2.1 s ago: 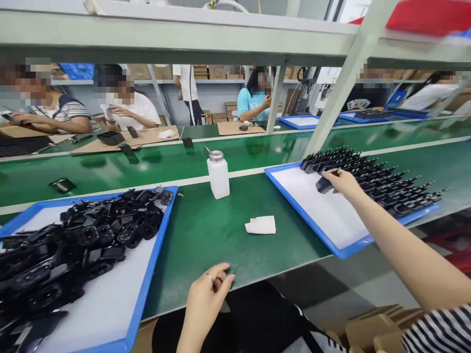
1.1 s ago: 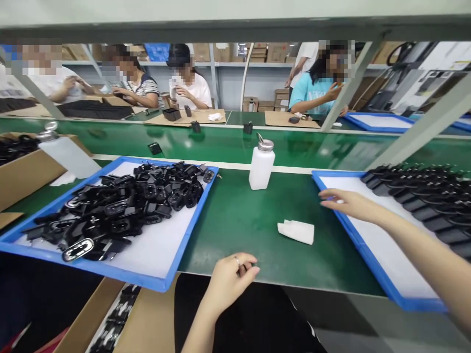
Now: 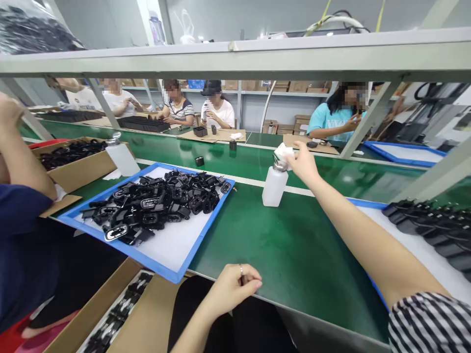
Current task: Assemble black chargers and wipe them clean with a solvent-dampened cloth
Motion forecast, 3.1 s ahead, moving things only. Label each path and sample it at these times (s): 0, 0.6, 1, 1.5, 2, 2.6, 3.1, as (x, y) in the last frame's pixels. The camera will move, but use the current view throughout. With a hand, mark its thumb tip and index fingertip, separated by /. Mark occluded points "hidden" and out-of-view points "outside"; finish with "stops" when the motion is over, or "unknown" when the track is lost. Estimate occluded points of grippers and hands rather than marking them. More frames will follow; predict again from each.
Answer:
white wiping cloth: (284, 154) (279, 160) (281, 160) (281, 159) (281, 163) (279, 206) (246, 252)
black charger body: (199, 161) (199, 161) (225, 157) (234, 149) (250, 226) (257, 253) (245, 259)
left hand: (257, 282)/(258, 285) (211, 170)/(206, 165) (221, 166)/(215, 162) (225, 156)/(221, 153) (239, 244)/(241, 230) (260, 258)/(256, 244) (259, 256)/(258, 251)
right hand: (286, 157)/(293, 142) (285, 162)/(292, 143) (287, 163)/(294, 144) (288, 163)/(292, 143) (287, 165)/(285, 145) (287, 201)/(290, 178) (262, 255)/(254, 233)

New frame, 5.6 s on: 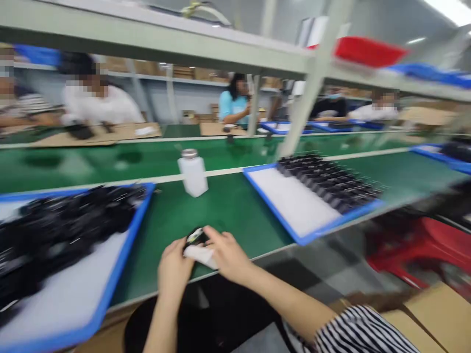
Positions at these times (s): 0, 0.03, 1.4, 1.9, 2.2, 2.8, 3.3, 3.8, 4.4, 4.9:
white wiping cloth: (201, 256) (204, 254) (227, 214) stops
black charger body: (196, 238) (196, 240) (194, 245) (193, 241) (186, 248) (193, 242) (195, 238) (198, 236) (195, 241) (209, 241)
black two-pin plug cap: hidden hidden hidden (206, 228) (197, 235) (195, 235) (195, 232) (198, 231) (195, 234) (204, 226)
left hand: (190, 246)/(191, 242) (190, 247)/(190, 242) (182, 250)/(191, 232) (194, 253)/(178, 232) (197, 245)/(189, 233) (195, 246)/(189, 234) (194, 246)/(189, 245) (193, 250)/(190, 244) (193, 248)/(191, 233) (203, 239)/(202, 247)
right hand: (211, 255)/(198, 233) (214, 249)/(204, 228) (206, 252)/(198, 241) (204, 233)/(198, 228) (192, 243)/(183, 241) (199, 240)/(190, 235) (203, 238)/(196, 237) (204, 238)/(199, 238) (202, 245)/(201, 234) (211, 266)/(206, 225)

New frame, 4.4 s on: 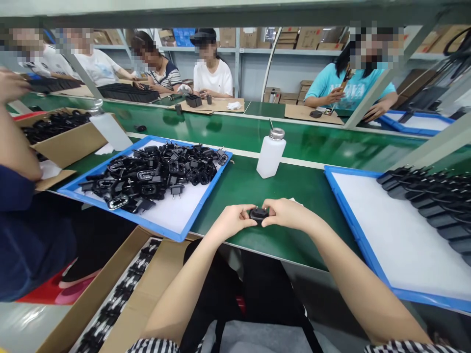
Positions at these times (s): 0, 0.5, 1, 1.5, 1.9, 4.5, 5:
white wiping cloth: (296, 202) (296, 202) (296, 202) (296, 202) (296, 202) (296, 202) (300, 213)
black charger body: (258, 217) (273, 225) (291, 237) (288, 244) (292, 255) hidden hidden
black two-pin plug cap: (259, 211) (272, 208) (295, 221) (289, 221) (291, 228) hidden hidden
left hand: (255, 222)/(256, 208) (269, 220)/(264, 226) (285, 226)/(282, 232) (290, 266)/(285, 223) (295, 281)/(290, 235) unknown
right hand: (263, 223)/(264, 213) (267, 247)/(273, 208) (304, 234)/(302, 210) (283, 264)/(289, 224) (284, 276)/(289, 235) unknown

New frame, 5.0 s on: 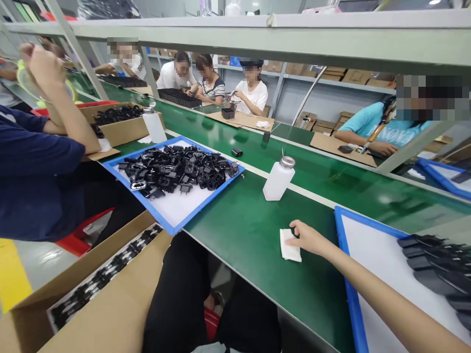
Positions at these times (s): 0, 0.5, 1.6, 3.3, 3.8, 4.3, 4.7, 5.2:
white wiping cloth: (290, 245) (289, 245) hidden hidden hidden hidden (289, 152) (292, 153)
black charger body: (237, 152) (237, 152) hidden hidden (211, 219) (215, 218) (221, 218) (222, 217)

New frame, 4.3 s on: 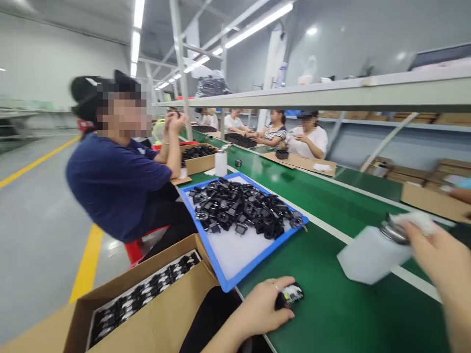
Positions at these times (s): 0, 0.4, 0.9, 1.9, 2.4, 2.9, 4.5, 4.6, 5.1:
white wiping cloth: hidden (413, 226) (420, 228) (411, 226) (400, 225) (413, 224) hidden hidden (410, 227)
left hand: (293, 316)/(297, 280) (289, 308)/(293, 278) (288, 307)/(293, 277) (289, 307)/(292, 276) (290, 308)/(294, 278) (291, 308)/(294, 278) (296, 318)/(296, 281) (296, 318)/(297, 281) (290, 309)/(295, 280)

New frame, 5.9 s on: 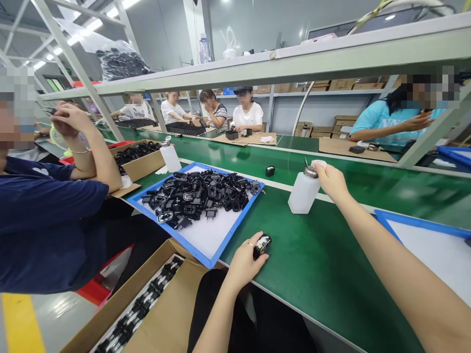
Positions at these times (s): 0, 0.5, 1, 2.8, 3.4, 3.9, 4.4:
white wiping cloth: (319, 165) (319, 167) (336, 160) (347, 209) (326, 257) (293, 232) (281, 240)
black charger body: (262, 245) (261, 245) (261, 245) (263, 244) (263, 244) (263, 244) (274, 240)
black charger body: (270, 171) (270, 171) (270, 171) (335, 197) (281, 241) (281, 241) hidden
black two-pin plug cap: hidden hidden hidden (232, 203) (239, 242) (252, 262) hidden
left hand: (264, 254)/(261, 231) (263, 253)/(262, 231) (263, 253)/(262, 232) (230, 201)/(233, 200) (232, 235)/(233, 232) (268, 257)/(253, 245) (283, 250)/(269, 241)
right hand: (315, 164)/(310, 171) (316, 166)/(307, 164) (344, 150)/(331, 152) (336, 203)/(329, 209) (307, 240)/(307, 249) (289, 224)/(284, 228) (281, 240)/(273, 230)

